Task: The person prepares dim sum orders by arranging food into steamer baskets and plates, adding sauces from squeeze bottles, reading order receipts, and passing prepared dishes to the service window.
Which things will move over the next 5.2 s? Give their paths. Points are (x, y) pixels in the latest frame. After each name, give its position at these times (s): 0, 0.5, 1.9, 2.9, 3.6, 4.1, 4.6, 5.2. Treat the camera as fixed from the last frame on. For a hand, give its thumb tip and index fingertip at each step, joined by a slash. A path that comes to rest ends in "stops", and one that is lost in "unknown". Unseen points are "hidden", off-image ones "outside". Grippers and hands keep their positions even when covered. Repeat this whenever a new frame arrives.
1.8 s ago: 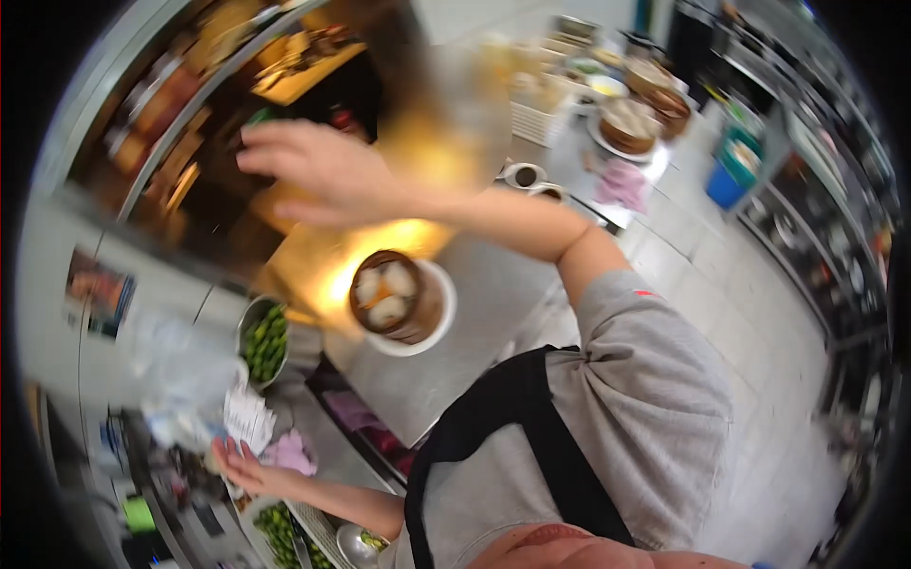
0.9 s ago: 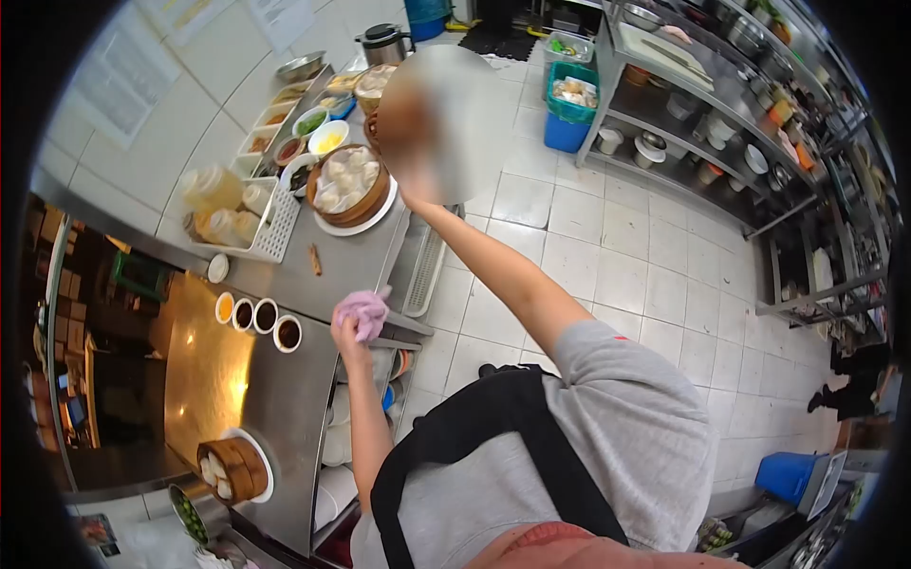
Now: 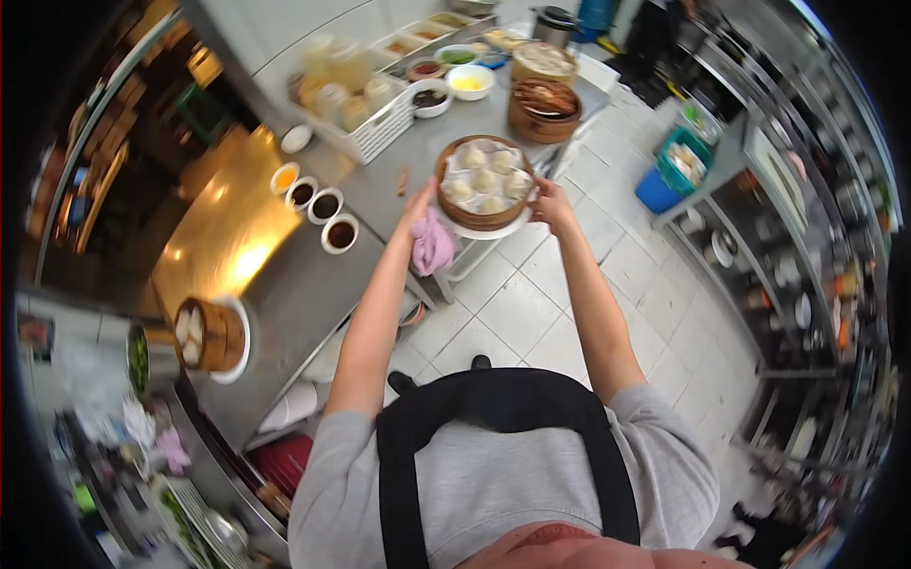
pink cleaning cloth: (433, 245) (352, 357) (214, 411) (238, 381) (239, 375) (250, 364) stops
brown bamboo steamer of soup dumplings: (484, 182) (397, 253) (250, 292) (238, 281) stops
white round plate: (484, 206) (411, 264) (261, 301) (249, 291) stops
left hand: (430, 178)/(439, 186) (342, 284)/(342, 277) (190, 384)/(202, 375) (236, 378)/(251, 363) (216, 392)/(218, 376) (257, 360)/(254, 338) (368, 317)/(381, 295) (405, 287)/(418, 268)
right hand: (526, 202)/(527, 178) (467, 256)/(451, 220) (291, 307)/(294, 281) (220, 378)/(216, 369) (251, 384)/(235, 371) (285, 310)/(278, 288) (436, 275)/(440, 253) (728, 259)/(751, 263)

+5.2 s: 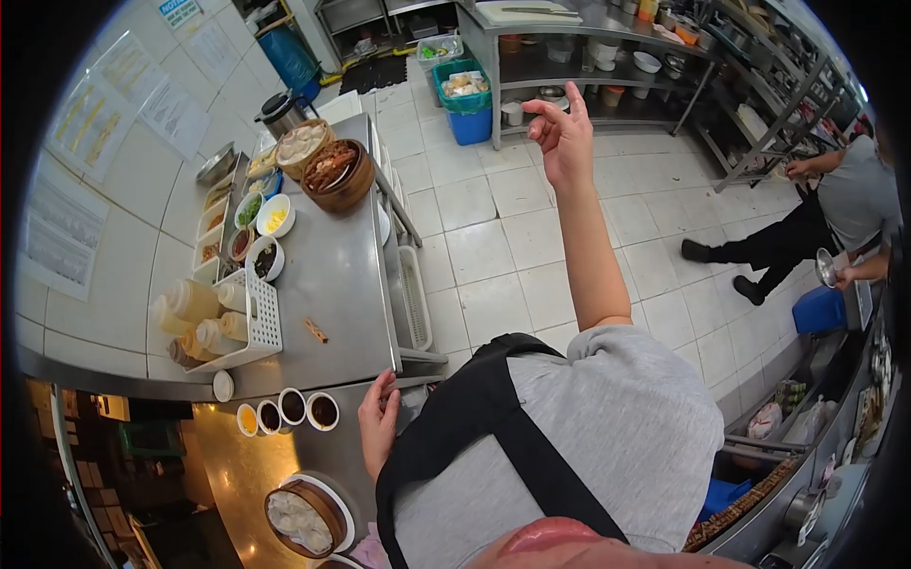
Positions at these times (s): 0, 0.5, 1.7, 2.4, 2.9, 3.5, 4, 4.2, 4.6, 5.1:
small translucent squeeze bottle: (232, 294) (232, 294) (273, 489) (273, 490) (273, 489) (273, 488) (240, 470) (259, 473) (273, 493) (266, 496)
left hand: (397, 393)/(389, 372) (382, 424)/(367, 408) (363, 552)/(355, 554) (363, 550)/(352, 546) (362, 551)/(354, 546) (362, 551)/(356, 546) (366, 561)/(355, 559) outside (366, 556)/(357, 554) (366, 554)/(358, 552)
right hand: (548, 105)/(567, 86) (341, 194)/(335, 184) (285, 488)/(255, 485) (296, 508)/(266, 481) (294, 505)/(264, 478) (296, 502)/(269, 477) (265, 473)/(239, 455) (266, 488)/(236, 477) (289, 505)/(266, 508) (278, 502)/(269, 515)

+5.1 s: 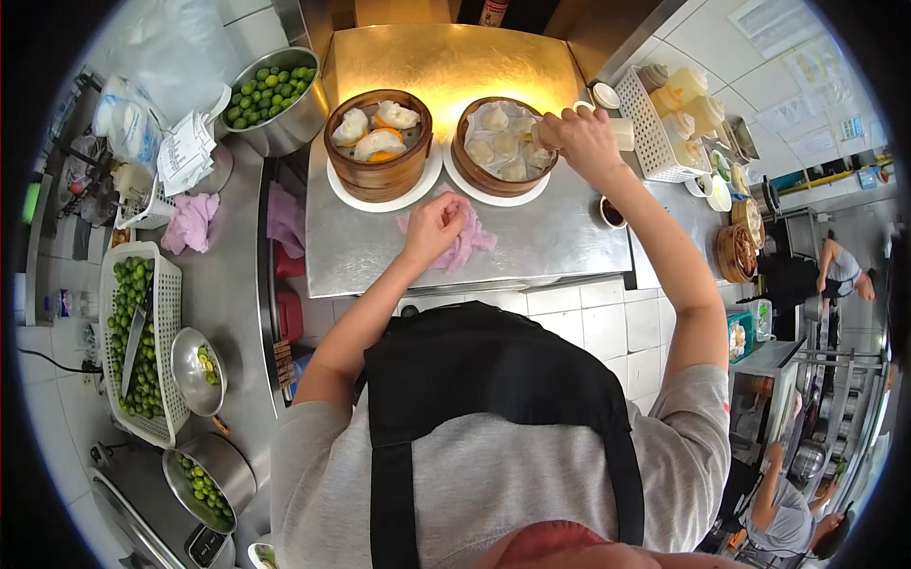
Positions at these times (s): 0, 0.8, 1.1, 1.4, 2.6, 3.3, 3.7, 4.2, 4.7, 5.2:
small translucent squeeze bottle: (587, 134) (573, 120) (592, 119) (606, 138) (778, 270) (775, 262) (774, 242) (776, 236) (775, 257) (707, 150)
left hand: (461, 212)/(465, 203) (460, 213)/(463, 204) (461, 213)/(463, 204) (460, 212)/(464, 205) (676, 272)/(680, 264) (678, 253)/(680, 247) (676, 250)/(677, 243) (682, 246)/(683, 240) (676, 245)/(676, 239) (686, 249)/(689, 241)
right hand: (570, 141)/(554, 120) (551, 125)/(541, 107) (577, 118)/(564, 104) (593, 137)/(580, 123) (770, 260)/(769, 259) (768, 259)/(771, 250) (768, 237)/(768, 231) (772, 226)/(772, 224) (770, 250)/(774, 243) (723, 166)/(731, 150)

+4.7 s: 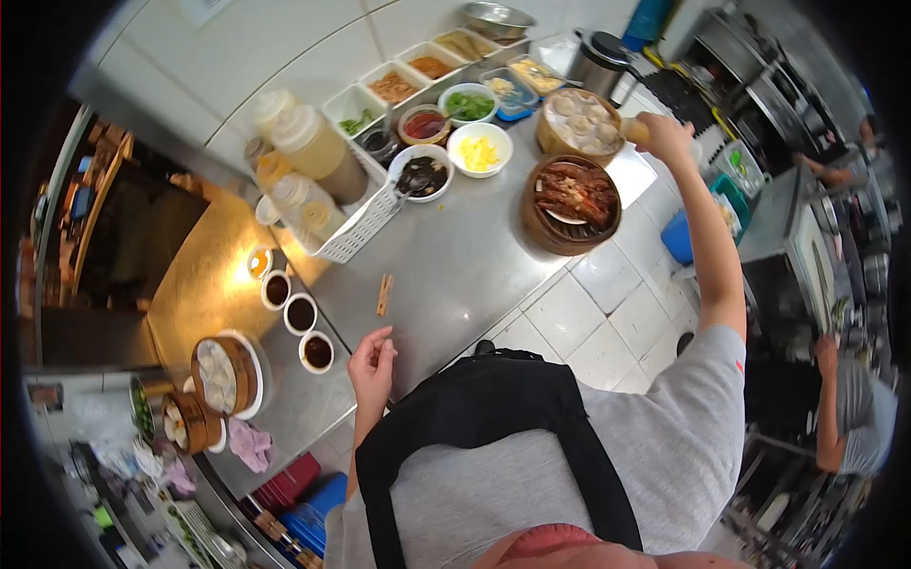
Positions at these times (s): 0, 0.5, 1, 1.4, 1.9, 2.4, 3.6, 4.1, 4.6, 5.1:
pale bamboo steamer of soup dumplings: (579, 127) (579, 127) (585, 118) (616, 79) (264, 251) (206, 373) (169, 284) stops
small translucent squeeze bottle: (658, 138) (350, 168) (338, 190) stops
left hand: (388, 342)/(388, 330) (383, 355)/(381, 341) (283, 441)/(279, 432) (250, 426)/(233, 423) (237, 420)/(216, 413) unknown
right hand: (638, 140)/(640, 121) (347, 193)/(349, 145) (612, 114)/(616, 117) (650, 84)/(648, 81) (265, 215)/(257, 193) (202, 346)/(192, 330) (541, 220)/(542, 220) (542, 201)/(546, 198) (561, 202)/(570, 197) (624, 308)/(629, 292)

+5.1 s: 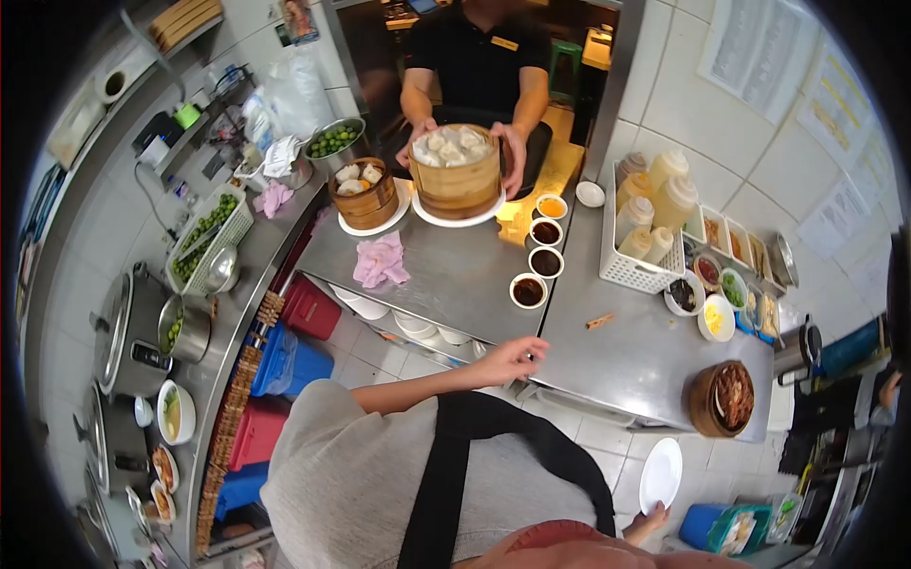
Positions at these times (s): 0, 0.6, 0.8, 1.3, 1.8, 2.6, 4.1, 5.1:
dark bamboo steamer of chicken feet: (722, 398) (722, 398) (721, 398) (687, 367) (651, 352) stops
white round plate: (660, 477) (608, 381) (618, 367) (637, 358) stops
metal spoon: hidden hidden hidden (702, 251) (702, 251) (728, 286) (728, 276) (699, 291)
left hand: (535, 366)/(547, 344) (587, 364)/(592, 346) (598, 353)/(598, 335) (608, 324)/(598, 306) (582, 342)/(582, 322) (583, 356)/(587, 335) unknown
right hand: (660, 501)/(669, 496) (744, 413)/(745, 413) (741, 422)/(743, 416) (721, 387)/(725, 368) (729, 317)/(728, 316) (748, 295)/(743, 292) (742, 282)/(737, 280) (708, 288)/(702, 294)

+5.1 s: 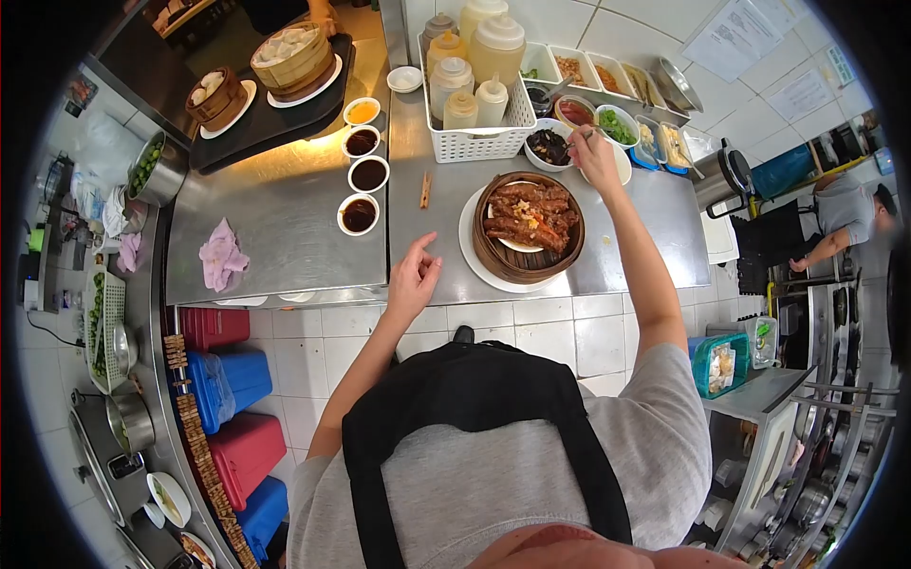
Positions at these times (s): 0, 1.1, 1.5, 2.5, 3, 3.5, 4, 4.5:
small translucent squeeze bottle: (491, 102) (491, 102) (491, 102) (491, 102) (491, 102) (492, 96) (624, 72) (607, 212)
small yellowish squeeze bottle: (460, 111) (460, 111) (460, 111) (460, 111) (460, 111) (461, 108) (386, 52) (432, 199)
metal spoon: (564, 139) (596, 206) (575, 215) (595, 118) (562, 160) stops
left hand: (439, 260)/(433, 236) (437, 265)/(431, 239) (437, 266)/(431, 240) (439, 261)/(433, 238) (438, 258)/(434, 235) (474, 122)/(435, 102) (395, 41)/(368, 25) (447, 232)/(437, 180)
right hand: (577, 132)/(573, 141) (612, 202)/(598, 197) (605, 216)/(591, 206) (626, 123)/(614, 117) (580, 133)/(590, 125) (481, 120)/(497, 84) (633, 64)/(641, 49) (604, 239)/(615, 197)

